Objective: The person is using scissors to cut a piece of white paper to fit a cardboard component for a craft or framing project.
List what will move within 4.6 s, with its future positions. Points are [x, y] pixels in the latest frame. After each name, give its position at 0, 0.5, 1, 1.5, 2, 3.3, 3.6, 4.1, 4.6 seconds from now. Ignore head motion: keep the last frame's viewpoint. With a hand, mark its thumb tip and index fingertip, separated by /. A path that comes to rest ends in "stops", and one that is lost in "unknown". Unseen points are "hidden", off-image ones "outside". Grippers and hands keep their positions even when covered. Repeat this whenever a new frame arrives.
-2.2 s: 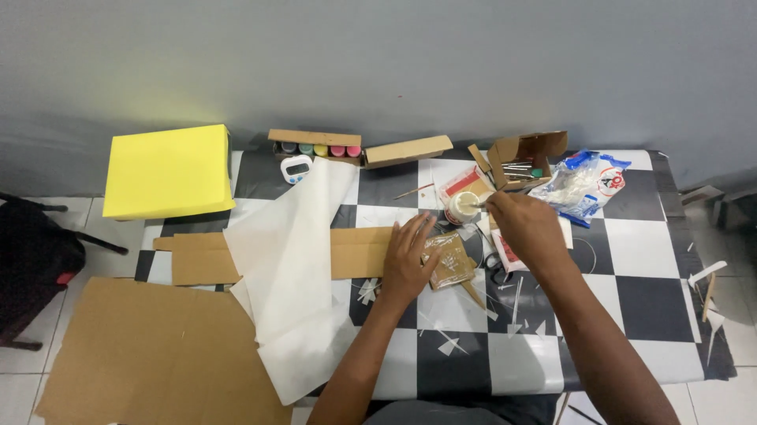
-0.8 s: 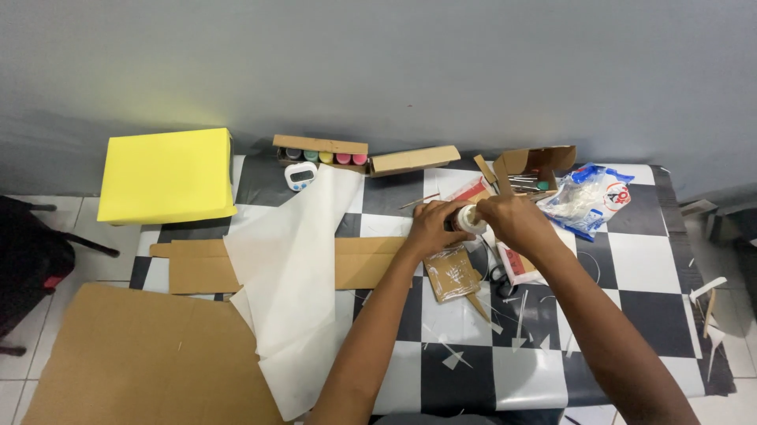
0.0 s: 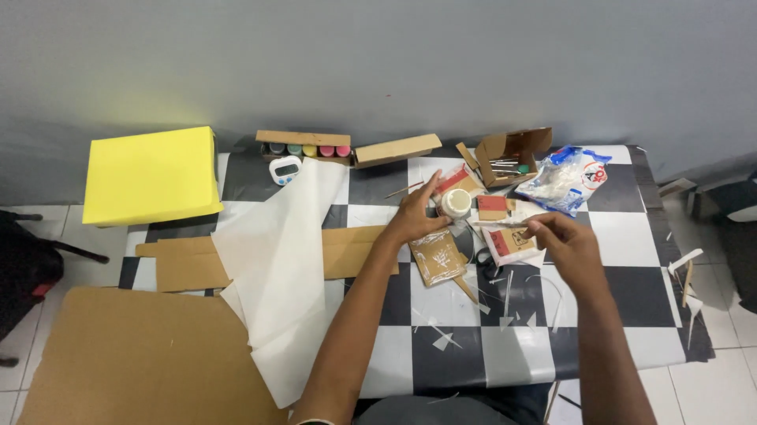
small glue spreader stick: [511, 227] [467, 245] [466, 251] [461, 262] [450, 253] [486, 222] [473, 192] hidden hidden
left hand: [449, 227]/[440, 171] [439, 274]/[435, 261] [434, 266]/[430, 257] [431, 264]/[430, 256] [429, 264]/[430, 256] [422, 270]/[430, 257] [423, 268]/[430, 255] [415, 255]/[407, 271] [376, 265]/[383, 264]
right hand: [529, 225]/[525, 223] [487, 258]/[487, 249] [485, 261]/[485, 259] [483, 281]/[480, 283] [465, 266]/[463, 267] [505, 237]/[505, 238] [481, 200]/[487, 199] [438, 250]/[439, 237] [440, 273]/[439, 241]

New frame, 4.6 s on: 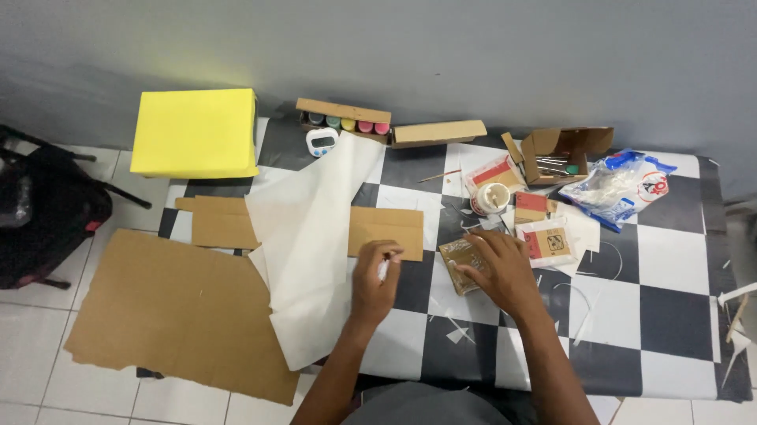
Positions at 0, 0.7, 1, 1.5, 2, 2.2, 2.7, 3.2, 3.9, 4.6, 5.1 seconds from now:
translucent white paper sheet: [311, 246] [334, 250] [359, 241] [366, 235] [369, 233] [369, 233] [370, 232] [368, 233] [367, 238] stops
left hand: [397, 252]/[404, 252] [389, 295]/[382, 295] [452, 268]/[447, 260] [449, 255]/[445, 254] [457, 244]/[447, 241] [457, 245]/[445, 241] [458, 244]/[445, 241] [457, 245]/[448, 238] [470, 282]/[484, 265] [477, 284]/[485, 265] [476, 284]/[486, 265]
right hand: [461, 268]/[465, 236] [416, 336]/[425, 287] [475, 295]/[471, 296] [494, 283]/[496, 279] [499, 279]/[502, 279] [500, 280]/[503, 279] [499, 279]/[503, 278] [499, 278]/[505, 277] [497, 279]/[502, 280] stops

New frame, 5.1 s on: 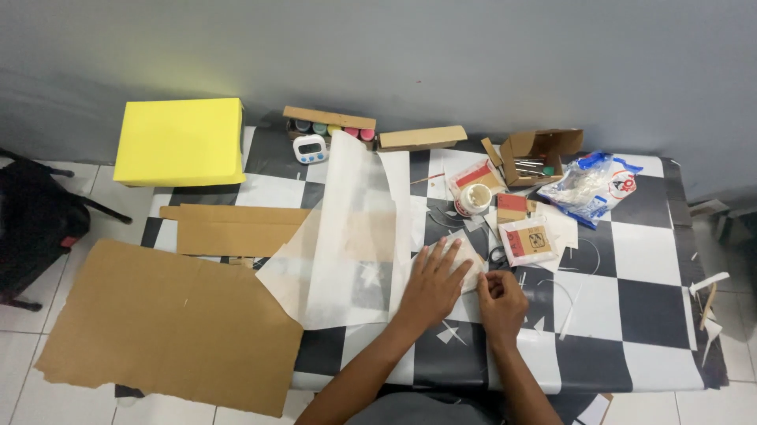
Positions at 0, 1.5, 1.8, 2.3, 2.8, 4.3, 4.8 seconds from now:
glue-coated cardboard square: [455, 261] [455, 261] [455, 261] [455, 261] [455, 261] [450, 270] [481, 243]
translucent white paper sheet: [352, 241] [353, 239] [353, 239] [353, 239] [353, 239] [358, 239] [371, 232]
left hand: [463, 280]/[472, 262] [461, 285]/[459, 255] [465, 290]/[460, 255] [459, 293]/[435, 243] [460, 295]/[428, 243] [437, 274]/[425, 232] [471, 240]/[469, 229]
right hand: [481, 274]/[486, 277] [480, 275]/[480, 273] [478, 277]/[480, 274] [446, 270]/[438, 250] [446, 270]/[452, 238] [472, 265]/[499, 223] [506, 252]/[505, 230]

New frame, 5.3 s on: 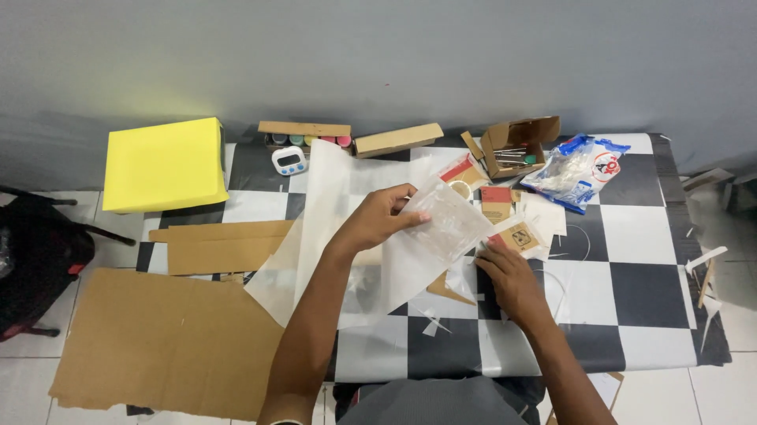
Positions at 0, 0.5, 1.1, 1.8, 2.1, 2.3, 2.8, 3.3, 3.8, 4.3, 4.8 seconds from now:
glue-coated cardboard square: [450, 222] [447, 216] [441, 225] [445, 225] [452, 221] [458, 223] [467, 232] [466, 232] [471, 237] [482, 245] [489, 252]
black-handled scissors: [479, 245] [479, 245] [479, 245] [504, 272] [492, 297] [486, 310] [481, 302] [482, 303] [479, 299] stops
white-edged cardboard square with red stripe and logo: [517, 240] [520, 248] [556, 249] stops
left hand: [428, 220]/[427, 210] [427, 210]/[425, 204] [420, 222]/[426, 208] [424, 222]/[429, 211] [434, 213]/[430, 208] [442, 216]/[438, 209] [453, 224]/[449, 218] [453, 223]/[447, 217] [457, 228]/[452, 222] [464, 235]/[460, 229] [473, 242]/[469, 235]
right hand: [487, 272]/[475, 261] [507, 277]/[503, 259] [535, 265]/[561, 251] [508, 301]/[514, 276] [495, 329]/[490, 295] [491, 341]/[478, 304] [486, 332]/[474, 294] [492, 331]/[477, 296] [486, 328]/[474, 291] [475, 321]/[471, 306] [470, 316]/[471, 308]

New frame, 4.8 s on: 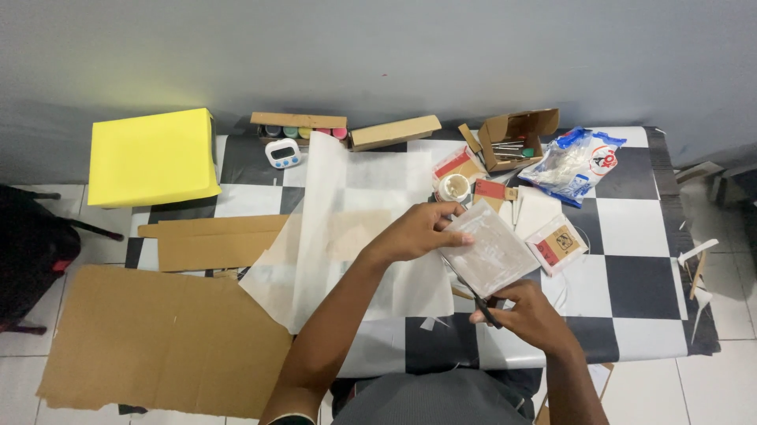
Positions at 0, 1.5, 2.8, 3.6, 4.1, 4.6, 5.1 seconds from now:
glue-coated cardboard square: [490, 250] [391, 233] [404, 239] [396, 239] [390, 238] [388, 243] [388, 246]
black-handled scissors: [475, 296] [482, 274] [501, 274] [505, 274] [520, 265] [470, 268] [462, 272]
left hand: [474, 240]/[470, 233] [408, 251]/[401, 218] [409, 255]/[418, 224] [395, 253]/[369, 239] [383, 247]/[366, 232] [371, 240]/[372, 233] [371, 245]/[372, 238]
right hand: [469, 314]/[469, 306] [476, 292]/[492, 275] [493, 294]/[499, 281] [493, 290]/[500, 275] [501, 286]/[508, 265] [468, 299]/[463, 257] [461, 303]/[451, 259]

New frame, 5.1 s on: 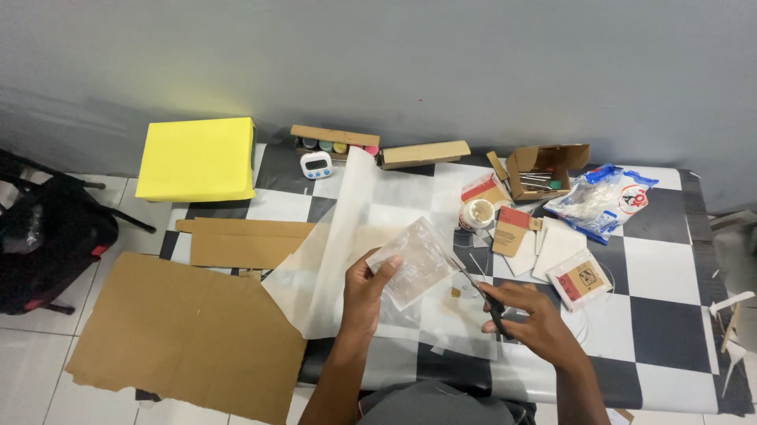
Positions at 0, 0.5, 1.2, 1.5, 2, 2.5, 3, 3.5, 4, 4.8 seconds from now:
glue-coated cardboard square: [414, 262] [416, 264] [420, 270] [421, 271] [430, 281] [420, 274] [433, 289] [431, 288] [425, 285] [404, 244]
black-handled scissors: [485, 295] [481, 293] [480, 292] [481, 292] [481, 290] [480, 293] [477, 286] [473, 285] [479, 283] [452, 298]
left hand: [398, 259]/[399, 253] [401, 260]/[404, 257] [406, 265]/[409, 262] [405, 266]/[410, 261] [418, 272]/[423, 272] [405, 265]/[408, 267] [422, 281]/[428, 278] [419, 281]/[423, 281] [415, 277]/[416, 267] [398, 251]/[390, 244]
right hand: [481, 327]/[474, 282] [480, 325]/[473, 284] [483, 323]/[477, 285] [483, 321]/[476, 287] [481, 320]/[477, 279] [476, 327]/[472, 277] [472, 318]/[472, 272] [469, 317]/[468, 280] [470, 305]/[469, 268] [440, 318]/[440, 276]

